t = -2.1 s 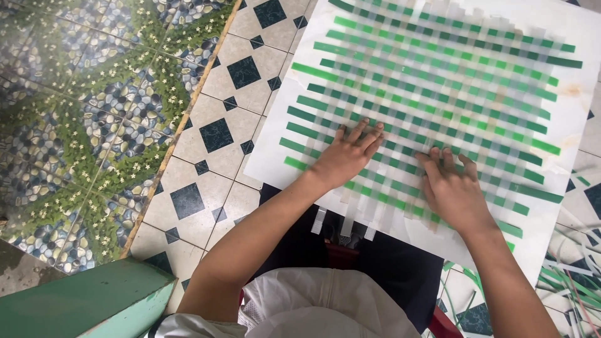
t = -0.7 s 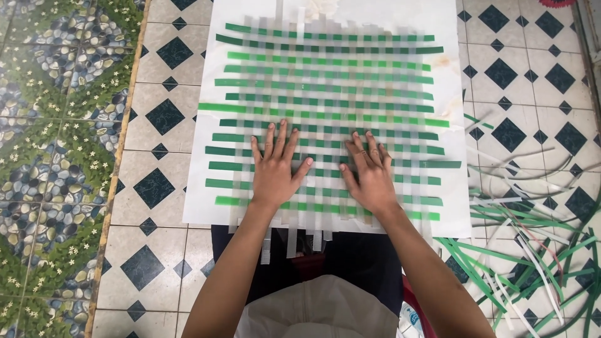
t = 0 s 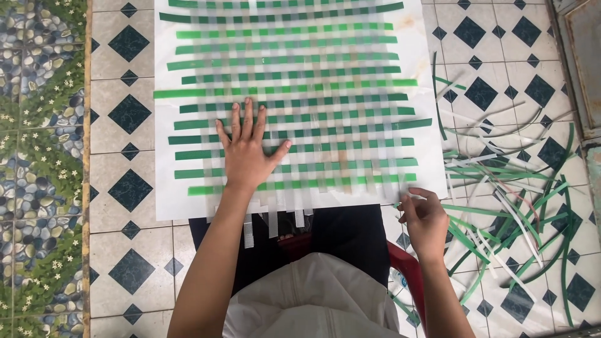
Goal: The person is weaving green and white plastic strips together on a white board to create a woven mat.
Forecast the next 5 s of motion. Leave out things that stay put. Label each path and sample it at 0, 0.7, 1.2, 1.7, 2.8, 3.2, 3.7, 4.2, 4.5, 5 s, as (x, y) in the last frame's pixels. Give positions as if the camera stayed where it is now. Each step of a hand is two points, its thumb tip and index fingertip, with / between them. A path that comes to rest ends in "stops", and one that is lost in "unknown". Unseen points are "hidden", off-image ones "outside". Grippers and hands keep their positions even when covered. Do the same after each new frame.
left hand: (292, 142)/(265, 107) (292, 143)/(264, 108) (290, 142)/(262, 108) (291, 142)/(262, 109) (290, 141)/(262, 109) (289, 140)/(260, 107) (288, 141)/(259, 108) (287, 132)/(260, 99) (336, 180)/(336, 153) (364, 187)/(367, 159)
right hand: (408, 198)/(412, 192) (405, 209)/(398, 193) (393, 209)/(396, 189) (391, 213)/(394, 193) (373, 218)/(379, 189) (377, 215)/(378, 189) (380, 216)/(378, 191) (357, 218)/(371, 187) (353, 214)/(375, 178) (360, 212)/(374, 183)

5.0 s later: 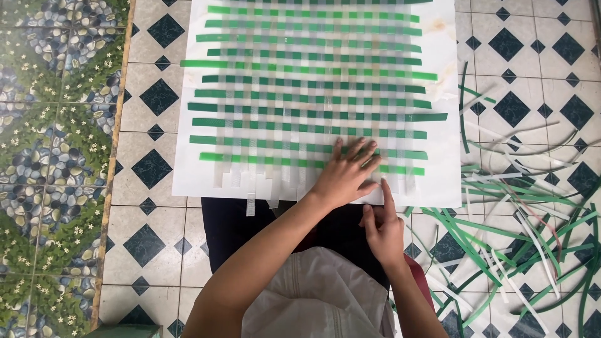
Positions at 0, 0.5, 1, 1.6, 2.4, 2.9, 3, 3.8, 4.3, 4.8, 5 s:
translucent white plastic strip: (383, 76) (383, 76) (383, 76) (383, 76) (383, 76) (383, 76) (383, 76) (384, 81) (384, 87) (385, 98) (384, 103)
left hand: (376, 185)/(381, 157) (384, 171)/(385, 157) (381, 175)/(386, 163) (358, 189)/(378, 163) (367, 186)/(380, 159) (366, 176)/(377, 161) stops
right hand: (368, 208)/(386, 181) (370, 207)/(372, 188) (384, 179)/(378, 179) (384, 179)/(377, 184) (385, 181)/(377, 186) (386, 180)/(378, 185) (386, 180)/(378, 185) (385, 181)/(377, 188) (385, 187)/(378, 194) (385, 198)/(377, 197) (384, 205)/(377, 202)

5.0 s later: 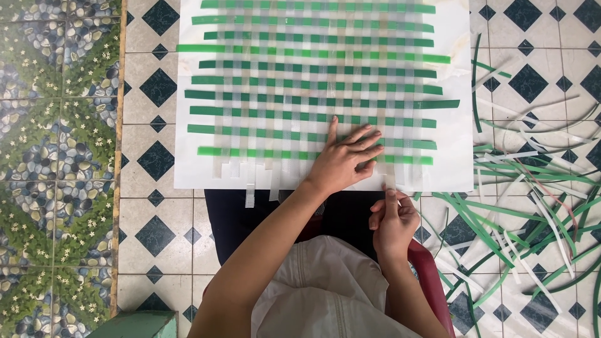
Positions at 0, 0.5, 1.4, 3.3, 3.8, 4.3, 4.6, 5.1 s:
translucent white plastic strip: (390, 84) (390, 95) (391, 140) hidden (459, 251) (501, 255) (528, 258) (534, 222)
left hand: (372, 161)/(385, 149) (372, 161)/(386, 149) (378, 154)/(385, 143) (381, 151)/(391, 140) (383, 151)/(386, 141) (384, 151)/(389, 138) (385, 149)/(389, 140) (385, 145)/(391, 137)
right hand: (392, 191)/(384, 189) (391, 206)/(385, 206) (408, 244)/(409, 263) unknown

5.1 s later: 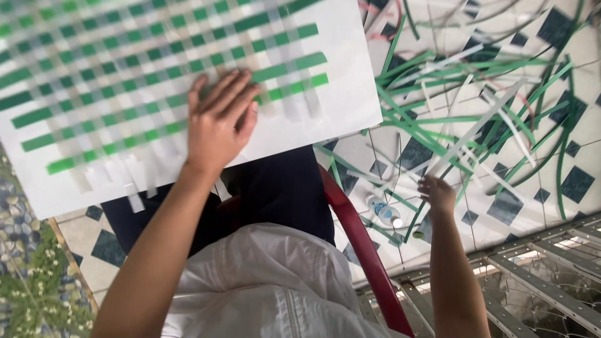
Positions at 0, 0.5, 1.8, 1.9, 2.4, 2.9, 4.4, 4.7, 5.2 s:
translucent white plastic strip: (477, 130) (442, 123) hidden hidden hidden hidden hidden hidden hidden
translucent white plastic strip: hidden hidden (485, 156) (495, 155) outside outside outside outside outside
left hand: (256, 100)/(262, 88) (264, 93)/(267, 88) (265, 95)/(270, 84) (262, 96)/(267, 85) (251, 107)/(255, 92) (247, 103)/(247, 91) (248, 103)/(251, 90) (248, 103)/(250, 92) (246, 107)/(250, 95)
right hand: (428, 177)/(426, 178) (401, 154)/(402, 154) (459, 195)/(460, 194) (471, 196)/(472, 196) (442, 55)/(454, 40) (255, 16)/(255, 3) (254, 30)/(264, 36) (262, 28)/(264, 31) (387, 45)/(389, 44)

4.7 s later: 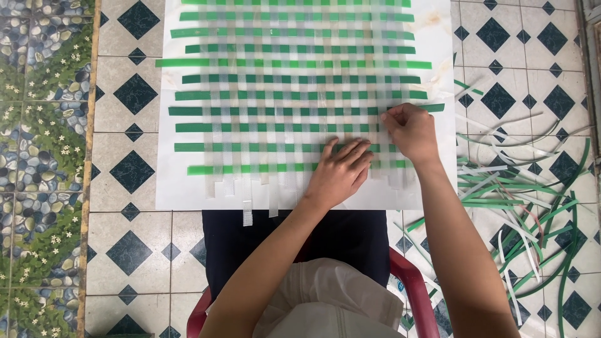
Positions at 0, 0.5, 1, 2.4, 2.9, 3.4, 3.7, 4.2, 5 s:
translucent white plastic strip: (380, 80) (533, 116) (552, 226) hidden hidden hidden hidden hidden hidden
bluish white plastic strip: hidden hidden hidden (468, 190) (468, 188) (521, 167) (572, 81) (391, 65) (383, 70)
left hand: (367, 163)/(372, 155) (368, 166)/(374, 158) (373, 164)/(381, 157) (369, 155)/(371, 152) (377, 150)/(380, 150) (376, 161)/(381, 153) (370, 166)/(377, 156) stops
right hand: (388, 115)/(388, 117) (492, 156)/(494, 155) (490, 261)/(484, 257) (418, 192)/(424, 192) (411, 191)/(408, 197) (471, 228)/(468, 223) (492, 160)/(488, 157) (397, 134)/(398, 115) (394, 134)/(392, 115)

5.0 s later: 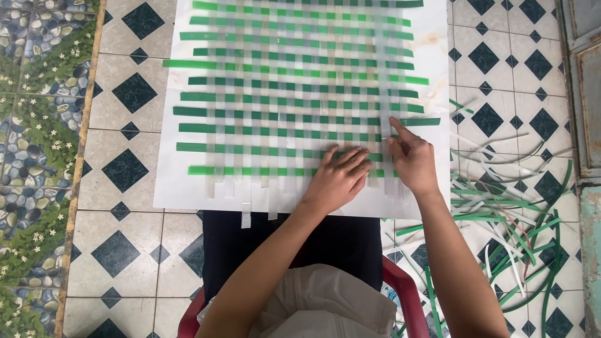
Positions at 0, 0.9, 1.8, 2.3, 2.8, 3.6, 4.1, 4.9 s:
bluish white plastic strip: (383, 83) (379, 83) (380, 83) (381, 83) (383, 86) (393, 100) (558, 230) (473, 250)
left hand: (366, 172)/(370, 164) (365, 173)/(368, 166) (366, 172)/(370, 166) (367, 171)/(370, 166) (365, 175)/(372, 169) (375, 176)/(380, 169) (377, 175)/(384, 169) (380, 177)/(382, 172)
right hand: (392, 143)/(391, 124) (384, 150)/(384, 130) (384, 154)/(387, 133) (385, 163)/(385, 134) (382, 164)/(383, 136) (391, 168)/(392, 161) (475, 250)/(475, 249) (437, 274)/(440, 272)

